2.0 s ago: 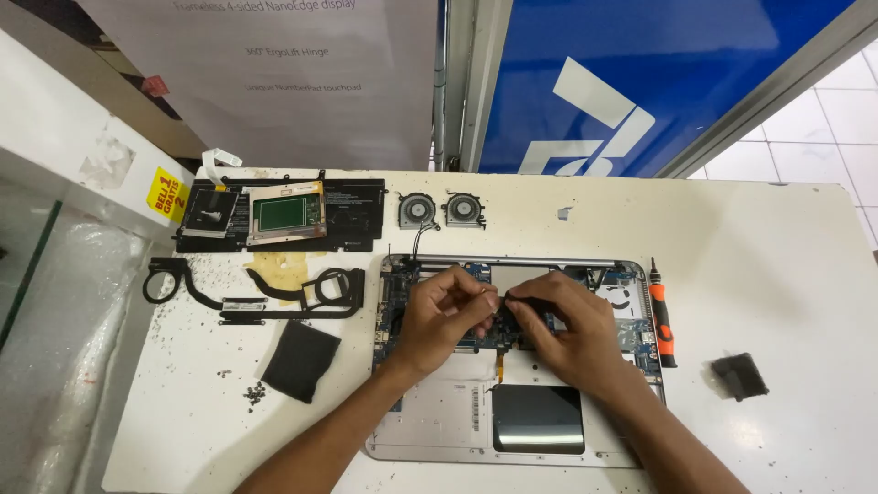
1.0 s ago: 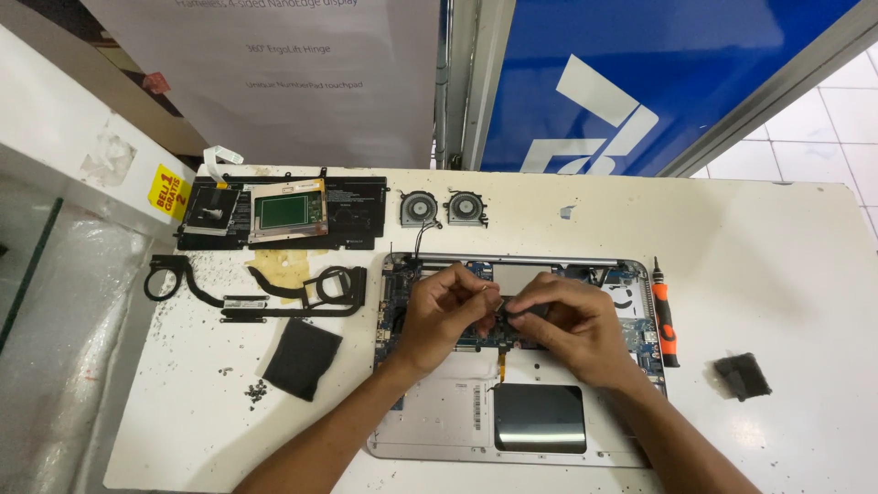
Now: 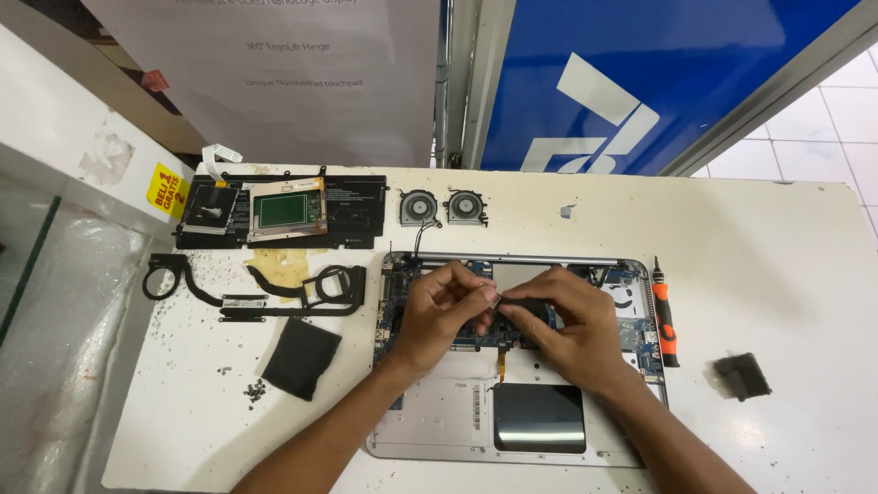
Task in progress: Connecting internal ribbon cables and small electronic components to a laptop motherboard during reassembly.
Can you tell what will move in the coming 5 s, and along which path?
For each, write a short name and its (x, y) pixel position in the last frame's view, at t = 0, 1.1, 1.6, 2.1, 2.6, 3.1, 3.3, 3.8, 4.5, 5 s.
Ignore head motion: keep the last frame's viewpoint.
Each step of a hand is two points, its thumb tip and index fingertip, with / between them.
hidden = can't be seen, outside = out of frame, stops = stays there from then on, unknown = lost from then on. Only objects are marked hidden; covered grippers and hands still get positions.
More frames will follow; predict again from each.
black ribbon cable with silver connector: (495, 292) (497, 288) (496, 291) (505, 298) (507, 301) (510, 304) stops
left hand: (493, 292)/(492, 291) (496, 295)/(493, 293) (496, 299)/(490, 296) (502, 309)/(496, 307) (507, 311)/(500, 309) stops
right hand: (503, 309)/(503, 295) (517, 297)/(508, 286) (509, 311)/(507, 308) (508, 314)/(508, 321) (508, 322)/(508, 328) (521, 312)/(515, 327) (511, 316)/(507, 320) (512, 323)/(513, 322) (511, 324)/(510, 327) (520, 315)/(511, 323)

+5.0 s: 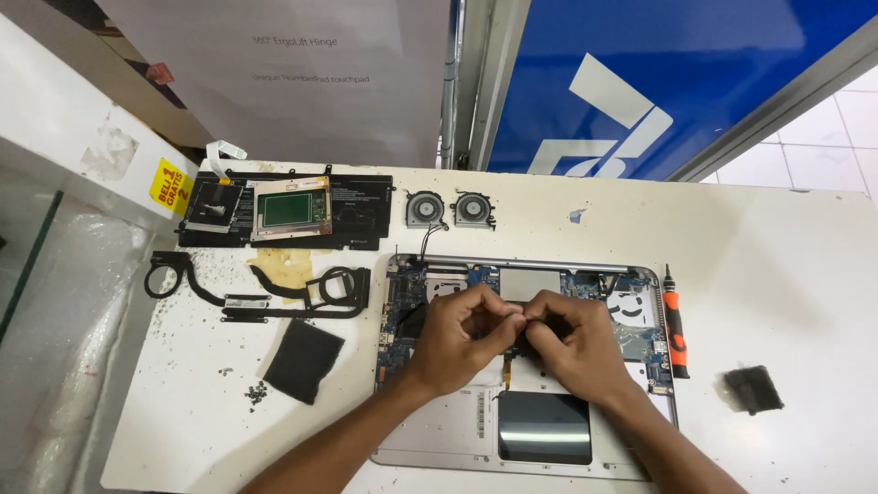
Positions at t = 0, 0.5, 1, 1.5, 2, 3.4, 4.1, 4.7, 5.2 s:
small black foam pad: (535, 325) (535, 325) (536, 327) (534, 324) (533, 330) (531, 296) (533, 308) stops
black ribbon cable with silver connector: (521, 314) (521, 314) (522, 312) (523, 312) (523, 311) (505, 298) stops
left hand: (521, 319)/(513, 318) (523, 323)/(511, 324) (522, 322)/(510, 322) (523, 324)/(512, 324) (522, 320)/(513, 322) (503, 302)/(496, 300) (507, 310)/(500, 307) (504, 300)/(496, 301) (508, 306)/(501, 304)
right hand: (530, 323)/(521, 331) (527, 322)/(523, 337) (518, 330)/(525, 340) (528, 323)/(528, 339) (513, 332)/(532, 341) (540, 291)/(543, 277) (532, 309)/(532, 296) (533, 306)/(532, 293) (517, 308)/(507, 306)

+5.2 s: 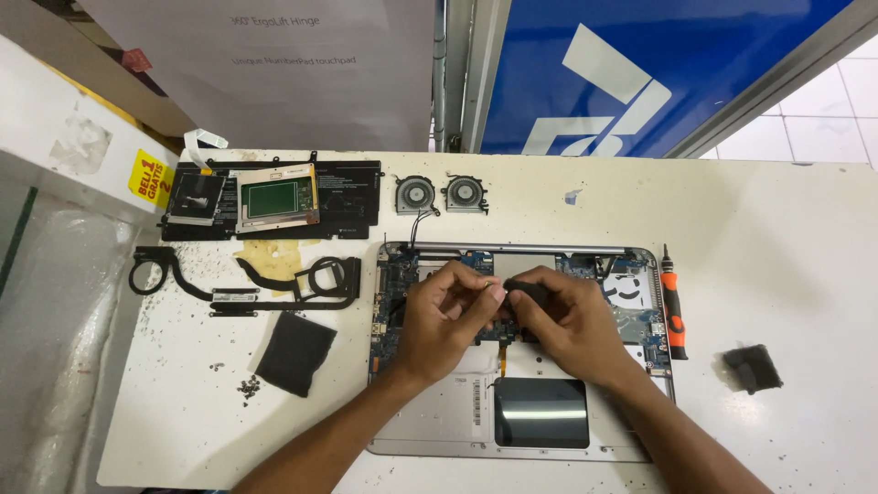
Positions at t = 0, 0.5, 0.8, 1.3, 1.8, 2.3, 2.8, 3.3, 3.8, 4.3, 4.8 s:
small black foam pad: (525, 291) (539, 288) (530, 292) (533, 284) (526, 290) (530, 294) (530, 296) (533, 296) (530, 299) (536, 298) (540, 277)
left hand: (499, 295)/(492, 293) (494, 291)/(488, 288) (497, 292)/(489, 292) (496, 296)/(489, 296) (495, 291)/(491, 290) (498, 296)/(492, 291) (499, 297)/(492, 295) (500, 298)/(494, 296) (498, 298)/(491, 293) (500, 299)/(494, 294) (496, 284)/(496, 271)
right hand: (509, 296)/(499, 294) (527, 289)/(527, 287) (516, 299)/(513, 297) (519, 288)/(513, 286) (511, 288)/(509, 303) (509, 289)/(518, 316) (511, 290)/(518, 312) (514, 291)/(521, 316) (511, 293)/(518, 318) (516, 293)/(521, 313) (536, 282)/(529, 278)

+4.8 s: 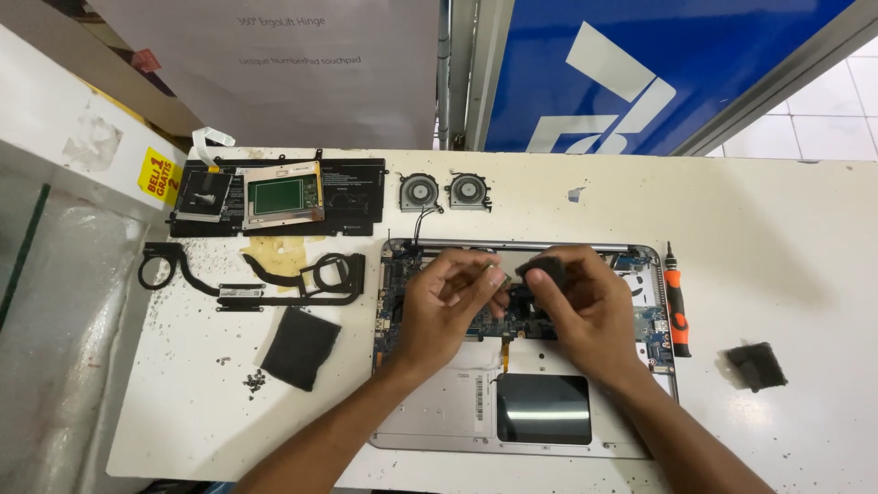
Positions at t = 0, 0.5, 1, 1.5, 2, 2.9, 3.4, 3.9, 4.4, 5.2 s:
small black foam pad: (542, 270) (538, 284) (538, 279) (539, 286) (539, 281) (535, 280) (546, 272) (545, 271) (511, 287) (553, 250)
black ribbon cable with silver connector: (501, 279) (506, 271) (511, 271) (519, 281) (514, 280) (505, 279) (515, 279) (512, 282) stops
left hand: (498, 277)/(498, 265) (514, 290)/(506, 259) (514, 295)/(513, 280) (520, 303)/(521, 276) (517, 304)/(523, 275) (513, 294)/(509, 270) (510, 291)/(513, 274) (515, 291)/(519, 279) (500, 289)/(489, 288) (507, 288)/(501, 284)
right hand: (538, 275)/(531, 271) (519, 286)/(521, 280) (521, 285)/(521, 280) (515, 295)/(514, 288) (525, 293)/(518, 291) (518, 293)/(516, 275) (531, 276)/(535, 262) (534, 271)/(533, 261) (517, 298)/(502, 299) (562, 255)/(543, 257)

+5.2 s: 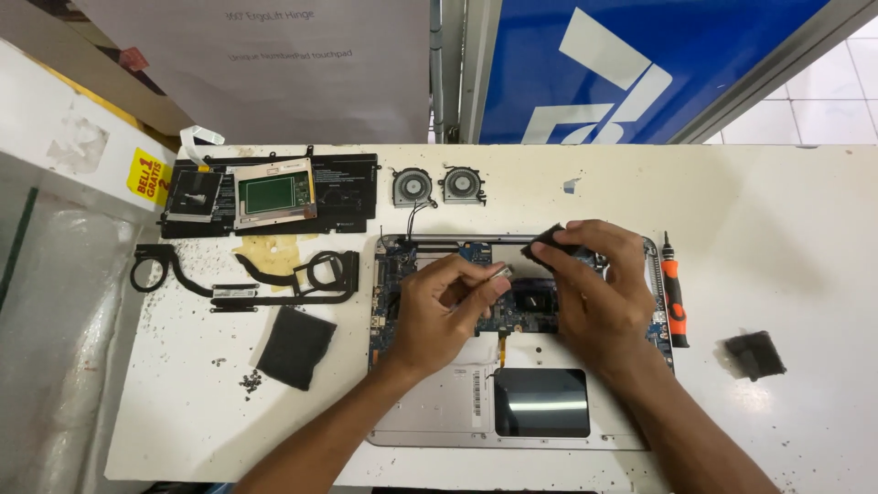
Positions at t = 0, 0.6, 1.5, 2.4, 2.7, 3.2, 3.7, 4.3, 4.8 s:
small black foam pad: (547, 243) (521, 262) (512, 279) (518, 267) (516, 275) (520, 256) (534, 255) (521, 272) (525, 279)
black ribbon cable with silver connector: (502, 273) (498, 280) (495, 291) (487, 289) (488, 286) (488, 289) (493, 274) (497, 279) (503, 283)
left hand: (502, 282)/(497, 279) (489, 276)/(496, 271) (492, 281)/(498, 279) (485, 274)/(484, 277) (488, 274)/(487, 278) (485, 275)/(482, 281) (496, 290)/(497, 266) stops
right hand: (558, 248)/(537, 250) (529, 280)/(516, 277) (511, 295)/(508, 293) (518, 281)/(510, 286) (515, 289)/(514, 297) (525, 270)/(516, 273) (549, 249)/(542, 245) (509, 272)/(511, 259) (518, 279)/(517, 267)

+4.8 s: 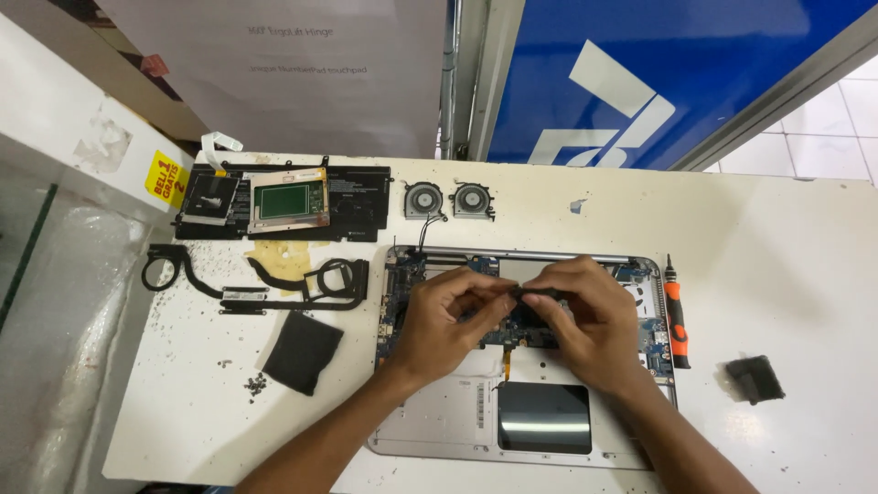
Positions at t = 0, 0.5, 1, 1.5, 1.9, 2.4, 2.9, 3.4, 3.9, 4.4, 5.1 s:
small black foam pad: (536, 292) (541, 289) (546, 289) (551, 282) (544, 294) (540, 288) (541, 288) (543, 279) (536, 269) stops
black ribbon cable with silver connector: (514, 295) (516, 290) (525, 304) (530, 311) (521, 303) (514, 291) (519, 295) (514, 294) (514, 298) (519, 306) (516, 306)
left hand: (512, 303)/(512, 285) (515, 303)/(513, 287) (520, 311)/(525, 296) (523, 317)/(528, 301) (519, 308)/(522, 296) (513, 302)/(514, 285) (516, 306)/(516, 290) (513, 301)/(513, 288) (512, 310)/(517, 260) (519, 316)/(523, 266) (516, 314)/(523, 264)
right hand: (530, 292)/(528, 280) (537, 286)/(531, 278) (547, 285)/(542, 276) (550, 279)/(547, 272) (531, 294)/(532, 284) (538, 297)/(519, 280) (543, 288)/(529, 278) (537, 290)/(547, 272) (529, 290)/(546, 282) (527, 290)/(532, 281) (529, 283)/(534, 273)

